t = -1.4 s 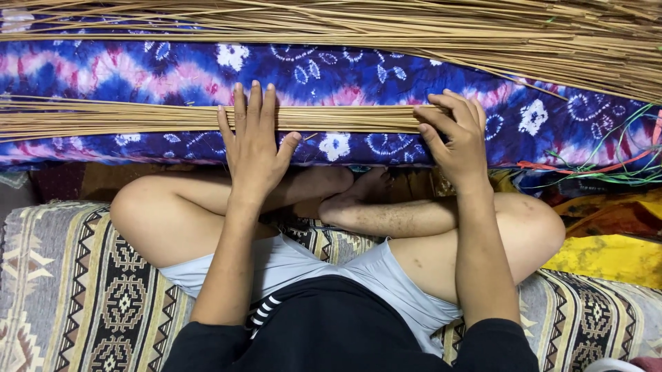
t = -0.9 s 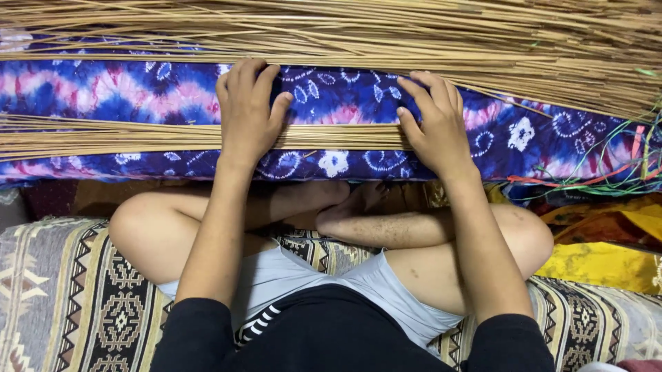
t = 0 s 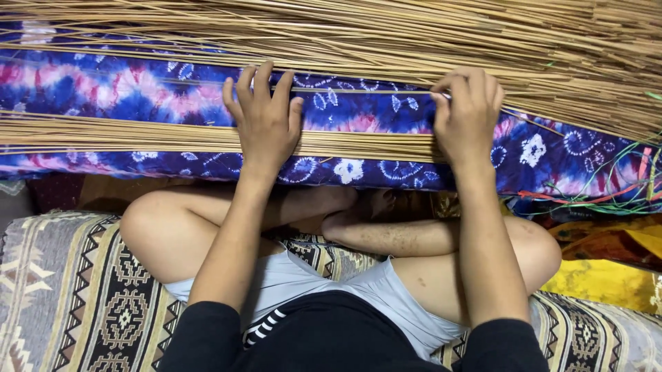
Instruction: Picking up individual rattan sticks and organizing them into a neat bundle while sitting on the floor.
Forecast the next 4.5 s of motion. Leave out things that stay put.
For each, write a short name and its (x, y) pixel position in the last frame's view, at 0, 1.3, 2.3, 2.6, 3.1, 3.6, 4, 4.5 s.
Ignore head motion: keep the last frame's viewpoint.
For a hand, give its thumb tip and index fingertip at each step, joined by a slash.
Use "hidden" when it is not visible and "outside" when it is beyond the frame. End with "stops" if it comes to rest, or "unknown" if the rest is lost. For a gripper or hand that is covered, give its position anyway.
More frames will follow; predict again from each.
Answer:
single thin rattan stick: (264, 86) (278, 208) (310, 219) (272, 192) (285, 189) (341, 189) (329, 193) (335, 192)
left hand: (298, 97)/(289, 74) (298, 207)/(275, 216) (324, 216)/(308, 221) (255, 190)/(246, 198) (260, 190)/(242, 197) (264, 188)/(247, 191) (259, 190)/(245, 192) (268, 193)/(260, 196)
right hand: (439, 91)/(437, 89) (411, 212)/(409, 213) (415, 225)/(420, 225) (443, 209)/(451, 210) (429, 198)/(437, 202) (430, 201)/(432, 197) (429, 202)/(431, 202) (434, 196)/(435, 198)

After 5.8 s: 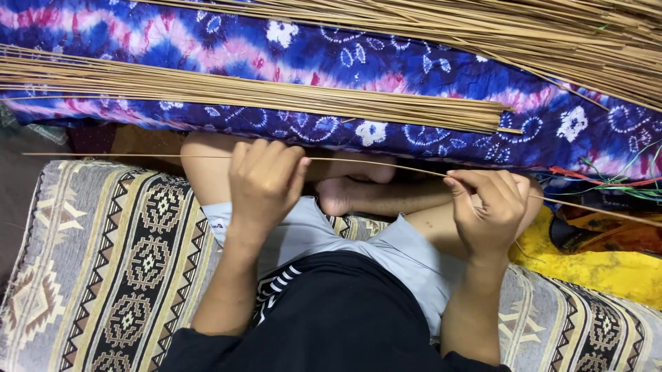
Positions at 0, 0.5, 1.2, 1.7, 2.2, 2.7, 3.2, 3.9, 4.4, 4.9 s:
single thin rattan stick: (346, 160) (341, 164) (338, 176) (330, 150) (308, 151) (264, 147) (260, 138) (257, 137) (260, 123) hidden
left hand: (303, 151)/(300, 153) (315, 157)/(314, 155) (326, 165)/(323, 162) (288, 141)/(282, 143) (315, 148)/(306, 146) (330, 152)/(322, 149) (291, 140)/(279, 136) (310, 139)/(298, 138) (294, 124)/(284, 125) (259, 107)/(251, 105)
right hand: (448, 173)/(452, 173) (461, 175)/(466, 178) (477, 182)/(481, 194) (464, 170)/(468, 174) (447, 167)/(445, 166) (417, 165)/(414, 164) (458, 163)/(457, 163) (414, 143)/(412, 141) (429, 131)/(425, 129) (453, 117)/(444, 115)

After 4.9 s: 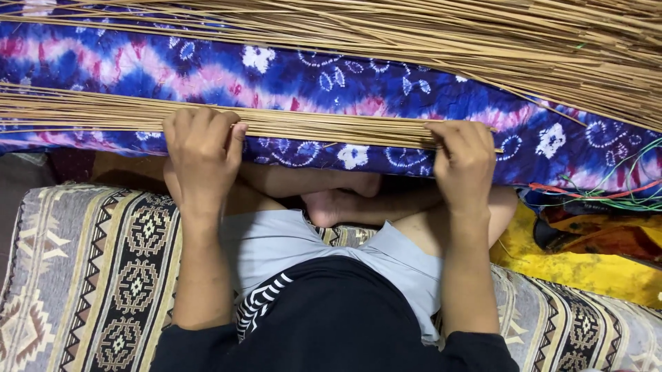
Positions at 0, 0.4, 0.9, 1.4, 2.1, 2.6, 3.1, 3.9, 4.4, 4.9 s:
small bundle of rattan sticks: (240, 122) (230, 122) (226, 123) (219, 124) (216, 124) (220, 129) (206, 135) (191, 143) (207, 146) (197, 139)
left hand: (246, 123)/(238, 122) (262, 113)/(253, 108) (265, 113)/(253, 106) (264, 112)/(253, 104) (247, 106)/(243, 116) (265, 112)/(253, 124) (277, 115)/(263, 130) (215, 119)/(204, 136) (252, 109)/(245, 132) (257, 111)/(242, 132)
right hand: (435, 130)/(427, 128) (423, 146)/(430, 120) (436, 161)/(445, 136) (436, 162)/(450, 138) (470, 150)/(465, 126) (556, 129)/(502, 83) (483, 135)/(466, 111) (452, 167)/(464, 146) (572, 135)/(529, 102) (508, 137)/(476, 122)

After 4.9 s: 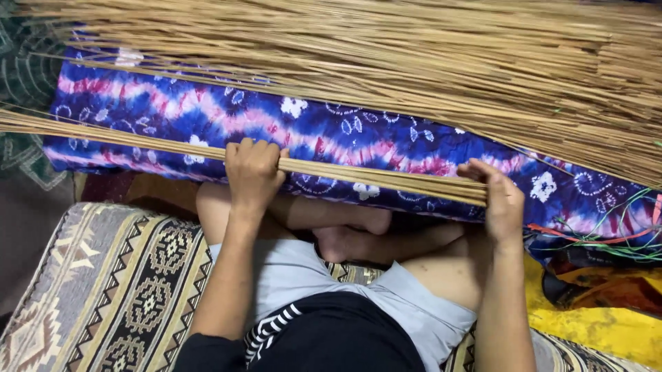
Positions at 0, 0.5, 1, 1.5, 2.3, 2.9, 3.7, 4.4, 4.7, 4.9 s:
small bundle of rattan sticks: (243, 158) (244, 149) (251, 157) (261, 146) (274, 152) stops
left hand: (286, 146)/(273, 161) (285, 139)/(275, 153) (312, 172)/(290, 161) (294, 155)/(285, 152) (317, 163)/(280, 154) stops
right hand: (500, 174)/(473, 162) (446, 202)/(444, 188) (431, 191)/(442, 177) (442, 183)/(447, 159) (517, 165)/(466, 138) (463, 155)/(452, 140) (454, 179)/(453, 162) (436, 174)/(449, 162) (437, 173)/(456, 172) (433, 174)/(443, 169)

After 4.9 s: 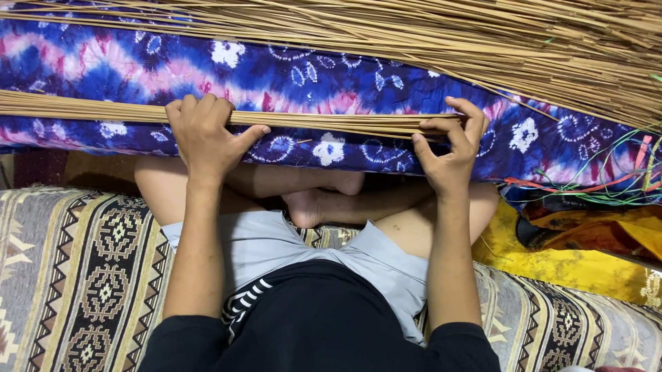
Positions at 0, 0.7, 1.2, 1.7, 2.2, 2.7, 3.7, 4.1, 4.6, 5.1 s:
right hand: (410, 133)/(422, 126) (407, 128)/(413, 127) (410, 126)/(416, 128) (412, 129)/(416, 132) (422, 131)/(424, 134) (427, 133)/(429, 138) (406, 126)/(411, 126) (410, 128)/(417, 131) (434, 135)/(432, 136) (481, 130)/(478, 129)

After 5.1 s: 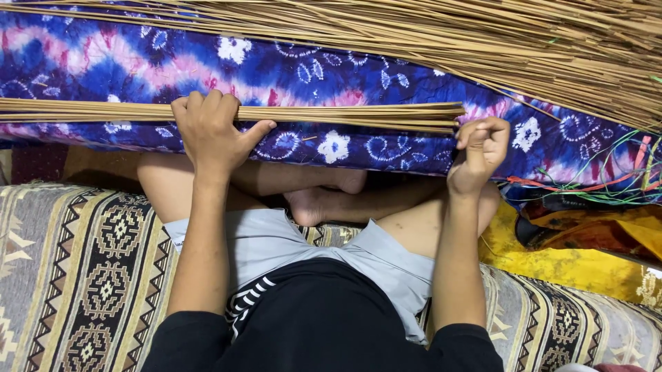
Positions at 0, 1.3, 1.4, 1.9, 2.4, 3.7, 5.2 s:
small bundle of rattan sticks: (230, 113) (229, 113) (229, 113) (228, 114) (225, 113) (216, 104) (199, 132)
left hand: (282, 123)/(237, 112) (282, 122)/(236, 112) (282, 122)/(235, 112) (281, 124)/(236, 113) (279, 121)/(237, 110) (278, 119)/(235, 115) (258, 120)/(240, 137)
right hand: (485, 128)/(481, 127) (468, 120)/(492, 95) (462, 117)/(489, 85) (461, 115)/(458, 89) (439, 118)/(432, 121) (420, 122)/(423, 115) (594, 136)/(541, 78)

